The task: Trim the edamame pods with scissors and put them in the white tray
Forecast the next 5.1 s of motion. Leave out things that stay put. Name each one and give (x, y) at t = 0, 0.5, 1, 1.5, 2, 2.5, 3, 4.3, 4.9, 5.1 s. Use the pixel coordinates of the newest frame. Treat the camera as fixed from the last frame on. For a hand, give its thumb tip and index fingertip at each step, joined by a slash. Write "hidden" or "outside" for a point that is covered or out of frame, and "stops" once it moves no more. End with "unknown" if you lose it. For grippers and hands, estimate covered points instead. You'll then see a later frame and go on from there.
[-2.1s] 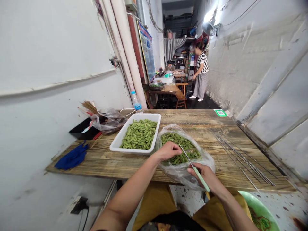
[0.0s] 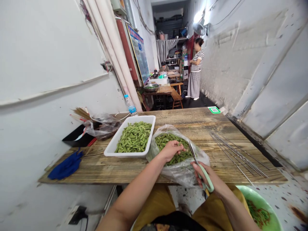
scissors with pale green handles: (198, 166) (188, 165) (204, 162) (201, 167) (198, 168) (198, 168) (197, 168) (187, 170) stops
handful of green edamame pods: (183, 150) (177, 151) (125, 123) hidden hidden hidden hidden hidden hidden hidden
left hand: (185, 147)/(182, 148) (181, 149)/(177, 151) (129, 123)/(128, 120) (170, 162)/(174, 156) (170, 145)/(177, 139) (175, 144)/(176, 145) (169, 157)/(171, 156) (175, 155)/(176, 157) (175, 149)/(173, 151) (177, 152)/(175, 152)
right hand: (192, 164)/(191, 168) (180, 165)/(184, 172) (199, 158)/(194, 160) (195, 165)/(194, 169) (192, 167)/(191, 170) (192, 166)/(192, 169) (190, 167)/(190, 168) (182, 173)/(181, 167) (181, 173)/(181, 173) (182, 173)/(182, 167)

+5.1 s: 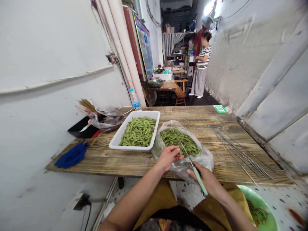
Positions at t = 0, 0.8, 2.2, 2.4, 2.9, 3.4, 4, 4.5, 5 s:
scissors with pale green handles: (193, 167) (197, 167) (193, 167) (194, 167) (196, 165) (193, 165) (202, 164) (197, 164) (195, 162)
left hand: (182, 148)/(181, 149) (181, 151)/(178, 150) (184, 154)/(184, 156) (184, 153)/(182, 155) (184, 146)/(178, 148) (184, 148)/(178, 151) unknown
right hand: (188, 170)/(186, 164) (191, 169)/(191, 170) (189, 170)/(189, 169) (189, 169)/(189, 169) (189, 164)/(191, 173) (187, 165)/(190, 172) (197, 163)/(193, 163) (191, 165)/(188, 163) (189, 161)/(186, 162)

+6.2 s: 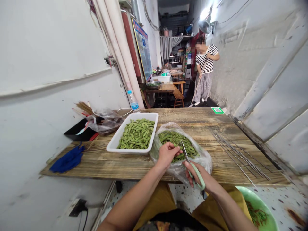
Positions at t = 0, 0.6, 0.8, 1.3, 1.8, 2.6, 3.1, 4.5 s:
scissors with pale green handles: (190, 165) (191, 164) (194, 165) (192, 165) (190, 165) (192, 165) (191, 165) (212, 167)
handful of green edamame pods: hidden hidden hidden (174, 143) (177, 150) (177, 147) (175, 149) hidden
left hand: (180, 146)/(174, 148) (143, 126)/(147, 122) (169, 139)/(170, 141) (175, 143)/(174, 143) (178, 150)/(179, 151) (180, 147)/(178, 146) (176, 150)/(176, 150) (192, 151)/(195, 152)
right hand: (184, 162)/(187, 172) (186, 165)/(185, 167) (188, 166)/(186, 166) (186, 165)/(185, 166) (182, 167)/(184, 169) (185, 166)/(183, 166) (184, 168)/(183, 166) (207, 166)/(202, 164)

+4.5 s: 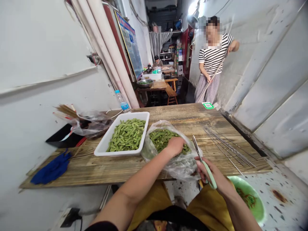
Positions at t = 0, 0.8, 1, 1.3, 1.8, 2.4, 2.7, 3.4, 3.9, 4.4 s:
scissors with pale green handles: (202, 161) (195, 163) (190, 160) (185, 160) (180, 162) (183, 162) (184, 160) (182, 162) (202, 163) (201, 164)
handful of green edamame pods: hidden (174, 139) (174, 141) (170, 145) (167, 148) (170, 144) (170, 146) (170, 153) hidden hidden
left hand: (184, 148)/(186, 149) (177, 136)/(175, 140) (178, 139)/(174, 142) (175, 144)/(172, 145) (172, 149)/(169, 149) (171, 141)/(167, 141) (172, 142)/(168, 142) (172, 146)/(170, 146) (183, 145)/(183, 145) (185, 145)/(182, 146)
right hand: (197, 161)/(193, 159) (188, 165)/(187, 162) (183, 163)/(182, 160) (178, 161)/(178, 161) (172, 163)/(178, 170) (177, 162)/(176, 163) (178, 160)/(176, 159) (173, 162)/(178, 169) (200, 155)/(193, 159) (197, 160)/(194, 166)

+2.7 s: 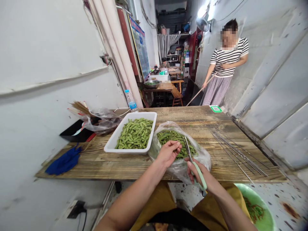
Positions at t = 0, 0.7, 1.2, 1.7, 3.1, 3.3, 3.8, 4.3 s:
scissors with pale green handles: (193, 163) (190, 165) (211, 167) (210, 168) (191, 165) (190, 166) (195, 164) (201, 164)
handful of green edamame pods: (179, 147) (177, 155) hidden hidden (179, 152) (178, 153) (141, 126) hidden
left hand: (180, 143)/(177, 144) (180, 148)/(178, 147) (191, 147)/(191, 147) (193, 147)/(190, 148) (181, 152)/(181, 154) (180, 153)/(179, 156) (143, 127)/(143, 123) (182, 142)/(184, 144)
right hand: (186, 162)/(184, 161) (182, 164)/(186, 171) (209, 158)/(202, 162) (207, 164)/(202, 169) (184, 168)/(184, 166) (185, 170)/(183, 166) (189, 166)/(187, 165) (195, 162)/(196, 167)

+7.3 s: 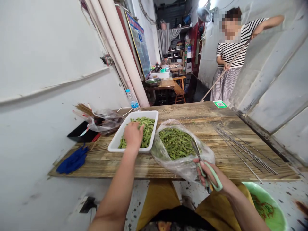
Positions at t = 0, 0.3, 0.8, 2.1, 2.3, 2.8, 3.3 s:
scissors with pale green handles: (202, 164) (208, 163) (204, 164) (194, 164) (193, 164) (194, 164) (205, 163)
left hand: (144, 125)/(142, 123) (187, 138)/(187, 140) (185, 139)/(185, 141) (183, 142)/(177, 144) (183, 142)/(178, 145) (159, 133)/(158, 135) (169, 144)/(168, 143)
right hand: (199, 161)/(194, 162) (205, 159)/(199, 160) (197, 162)/(198, 167) (189, 163)/(191, 172) (188, 163)/(191, 172) (187, 164)/(188, 167) (199, 163)/(197, 165)

